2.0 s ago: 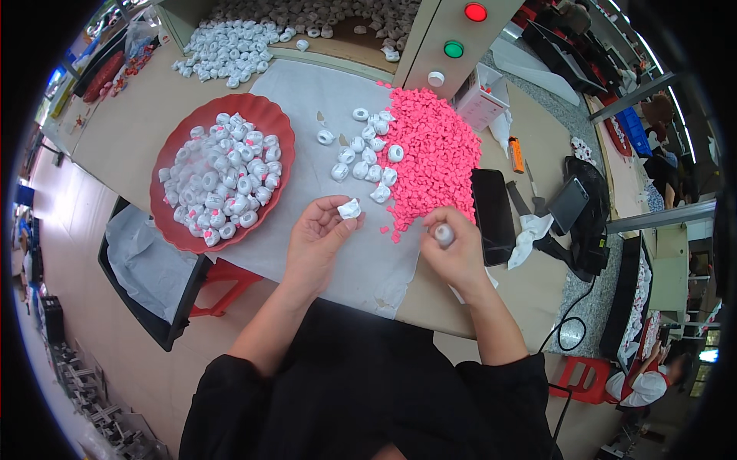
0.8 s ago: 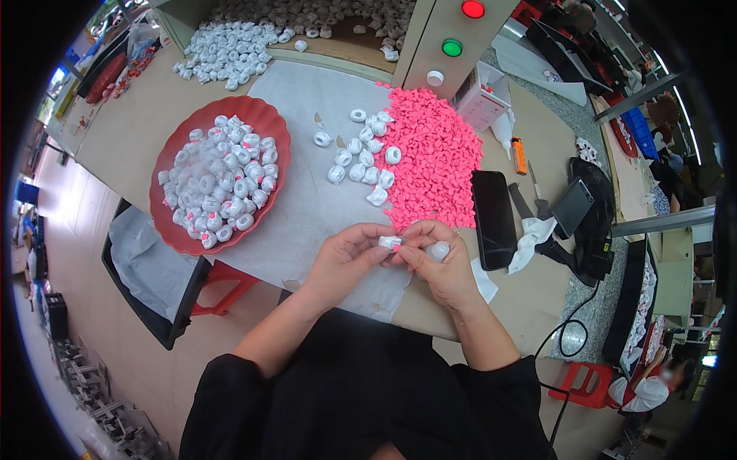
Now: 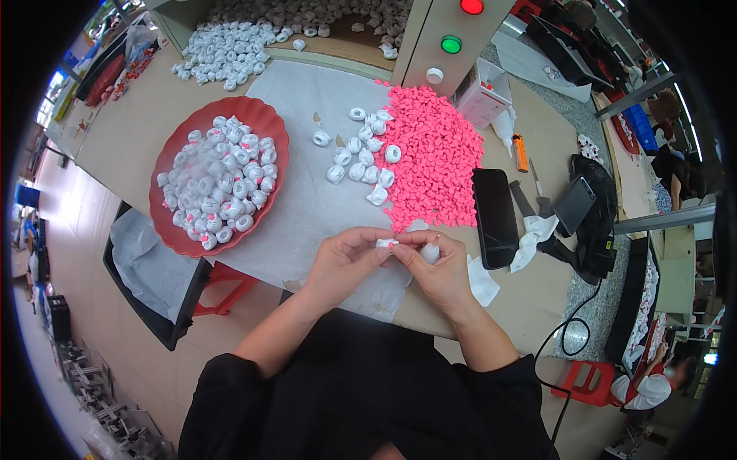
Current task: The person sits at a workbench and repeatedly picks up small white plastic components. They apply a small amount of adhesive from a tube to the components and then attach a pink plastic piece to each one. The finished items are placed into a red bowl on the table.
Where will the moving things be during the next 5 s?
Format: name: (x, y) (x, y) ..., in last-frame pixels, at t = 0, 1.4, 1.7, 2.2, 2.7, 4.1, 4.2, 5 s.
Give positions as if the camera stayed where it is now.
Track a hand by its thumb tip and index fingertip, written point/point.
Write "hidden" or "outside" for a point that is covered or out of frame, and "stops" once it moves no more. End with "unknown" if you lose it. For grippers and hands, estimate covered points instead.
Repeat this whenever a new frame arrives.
translucent glue bottle: (430, 252) (420, 262) (428, 251) (443, 241) (448, 223) (439, 242) (439, 242) (433, 249)
white plastic component: (377, 195) (377, 195) (377, 195) (377, 195) (380, 192) (373, 232) stops
left hand: (385, 252)/(394, 236) (384, 244)/(393, 233) (387, 237)/(394, 228) (253, 191)/(250, 170) (383, 205)/(377, 188) (379, 244)/(374, 220) stops
right hand: (398, 248)/(397, 241) (396, 254)/(398, 245) (399, 243)/(396, 238) (427, 227)/(425, 217) (450, 220)/(446, 199) (430, 245)/(440, 229) (428, 246)/(439, 229) (414, 254)/(435, 235)

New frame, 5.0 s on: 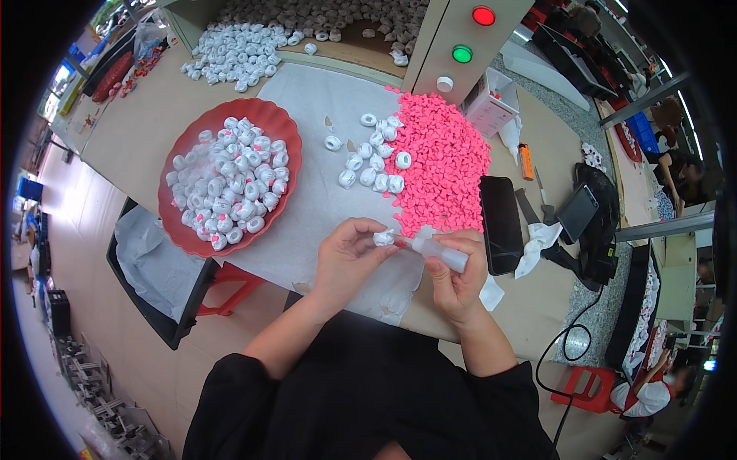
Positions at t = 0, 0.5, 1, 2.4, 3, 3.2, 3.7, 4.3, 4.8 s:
translucent glue bottle: (442, 254) (443, 254) (444, 254) (452, 232) (429, 256) (425, 254) (455, 254) (449, 256) (441, 257)
white plastic component: (383, 238) (383, 236) (381, 236) (373, 219) (367, 225) (369, 226) (402, 237) (404, 248) (400, 243)
small pink plastic piece: hidden hidden hidden (400, 243) (400, 243) (398, 243) (416, 248) (410, 251) (407, 245)
left hand: (393, 251)/(386, 228) (392, 249)/(385, 227) (389, 250)/(384, 227) (381, 232)/(374, 212) (376, 238)/(369, 215) (379, 240)/(372, 217) (402, 246)/(407, 224) (401, 253)/(410, 236) (400, 248)/(410, 232)
right hand: (423, 259)/(444, 241) (424, 260)/(447, 241) (425, 259)/(446, 241) (458, 231)/(455, 210) (416, 253)/(417, 243) (414, 252)/(413, 241) (424, 249)/(426, 241) (417, 254)/(416, 241) (413, 249)/(410, 241)

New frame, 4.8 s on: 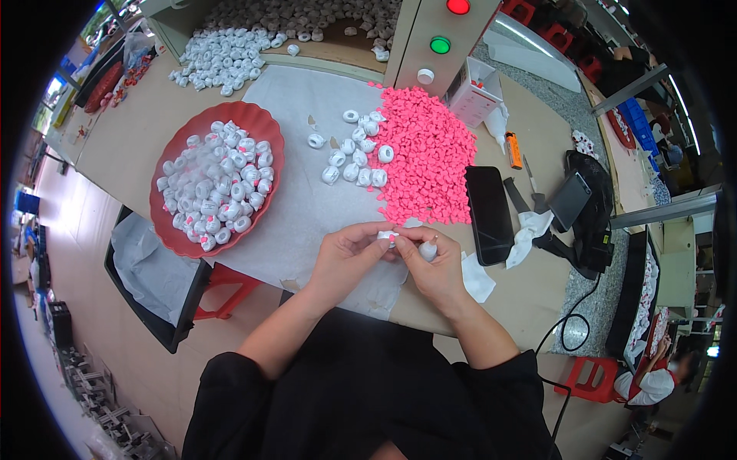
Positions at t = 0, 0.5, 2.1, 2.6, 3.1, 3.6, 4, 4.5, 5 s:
translucent glue bottle: (427, 250) (423, 254) hidden (443, 244) (426, 231) (456, 219) (442, 239) (438, 240) (435, 241)
white plastic component: (330, 175) (330, 175) (330, 175) (330, 175) (330, 175) (371, 223) (373, 229) stops
left hand: (386, 243)/(395, 226) (383, 241)/(393, 227) (382, 240)/(393, 227) (380, 246)/(384, 225) (319, 185)/(315, 160) (366, 217)/(379, 211) (378, 241)/(380, 220) stops

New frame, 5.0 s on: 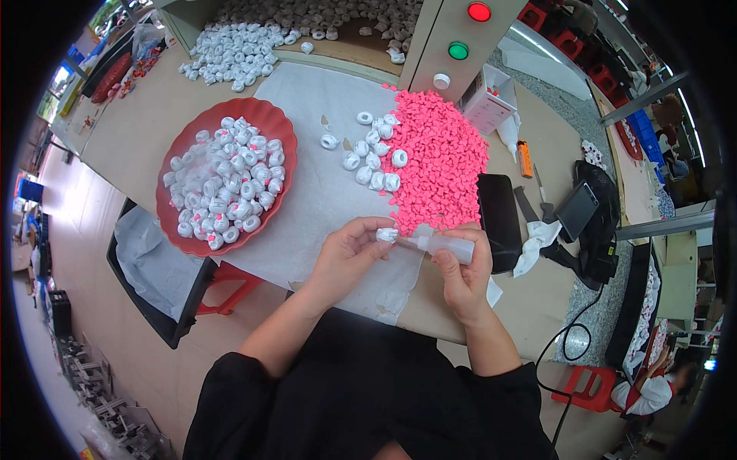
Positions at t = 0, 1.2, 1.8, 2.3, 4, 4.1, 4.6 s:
translucent glue bottle: (447, 247) (445, 251) (445, 253) (457, 231) (438, 241) (454, 242) (445, 254)
white plastic component: (387, 235) (384, 232) (386, 233) (372, 223) (378, 226) (384, 231) (402, 246)
small pink plastic piece: hidden hidden hidden hidden hidden (422, 236) (406, 254)
left hand: (389, 245)/(393, 225) (389, 243)/(391, 221) (390, 243)/(394, 222) (375, 234)/(377, 214) (379, 237)/(383, 217) (386, 242)/(391, 222) (397, 256)/(408, 236)
right hand: (436, 253)/(449, 235) (434, 256)/(449, 238) (433, 257)/(448, 240) (445, 241)/(457, 215) (431, 239)/(427, 228) (426, 246)/(425, 234) (411, 258)/(416, 243)

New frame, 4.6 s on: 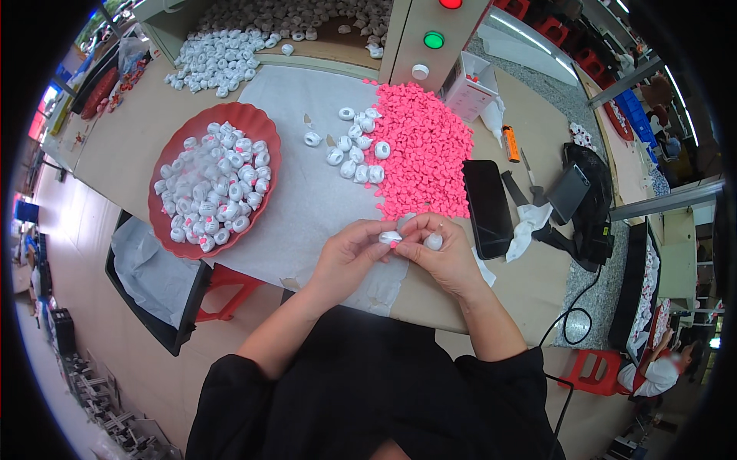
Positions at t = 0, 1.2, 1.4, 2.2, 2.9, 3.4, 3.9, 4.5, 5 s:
translucent glue bottle: (433, 242) (417, 258) (416, 258) (413, 262) (432, 237) (423, 257) (418, 259) (438, 216) (449, 219)
white plastic component: (348, 169) (348, 169) (348, 169) (348, 169) (348, 169) (348, 169) (348, 169) (363, 200) (377, 228)
small pink plastic piece: (394, 244) (385, 241) (386, 241) (386, 240) (393, 226) (388, 239) (385, 240) hidden hidden
left hand: (385, 246)/(395, 226) (381, 242)/(390, 228) (380, 243)/(390, 227) (380, 243)/(391, 228) (381, 228)/(392, 225) (381, 240)/(391, 224) (381, 241)/(390, 227) (350, 183)/(350, 161) (379, 239)/(383, 216)
right hand: (399, 247)/(403, 232) (395, 250)/(392, 238) (394, 252)/(393, 240) (395, 258)/(397, 247) (403, 232)/(395, 229) (397, 247)/(391, 233) (395, 250)/(392, 236) (443, 213)/(433, 195) (445, 223)/(449, 205)

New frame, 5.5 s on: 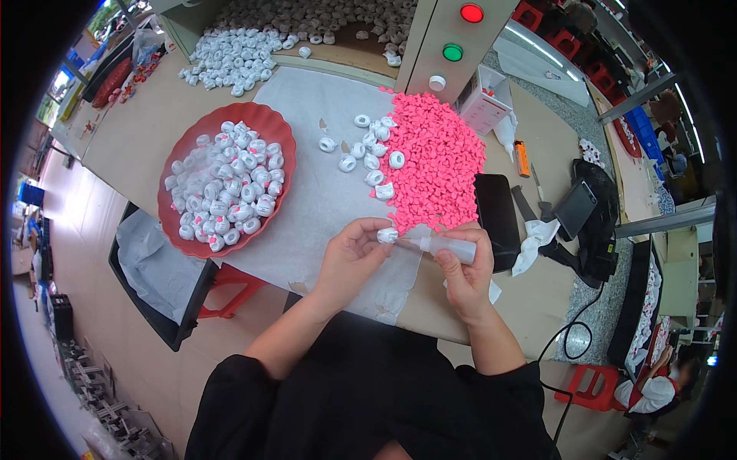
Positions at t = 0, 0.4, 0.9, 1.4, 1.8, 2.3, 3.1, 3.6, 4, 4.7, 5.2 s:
translucent glue bottle: (449, 248) (447, 248) (445, 251) (444, 254) (445, 253) (444, 253) (443, 254) (452, 232) (429, 252) (440, 245) (443, 255)
white plastic component: (387, 235) (387, 234) (387, 236) (387, 235) (386, 234) (386, 234) (386, 236) (363, 227) (348, 222) (367, 230) (397, 247)
small pink plastic piece: hidden hidden hidden hidden hidden hidden hidden (389, 243) (389, 243) (401, 243) (405, 252)
left hand: (393, 248)/(391, 224) (392, 248)/(390, 225) (391, 248)/(391, 226) (391, 248)/(390, 226) (391, 245)/(389, 224) (390, 247)/(388, 224) (391, 248)/(390, 226) (367, 238)/(364, 217) (352, 233)/(347, 213) (370, 241)/(368, 220) (396, 256)/(404, 238)
right hand: (439, 252)/(450, 237) (436, 253)/(449, 237) (429, 258)/(447, 240) stops

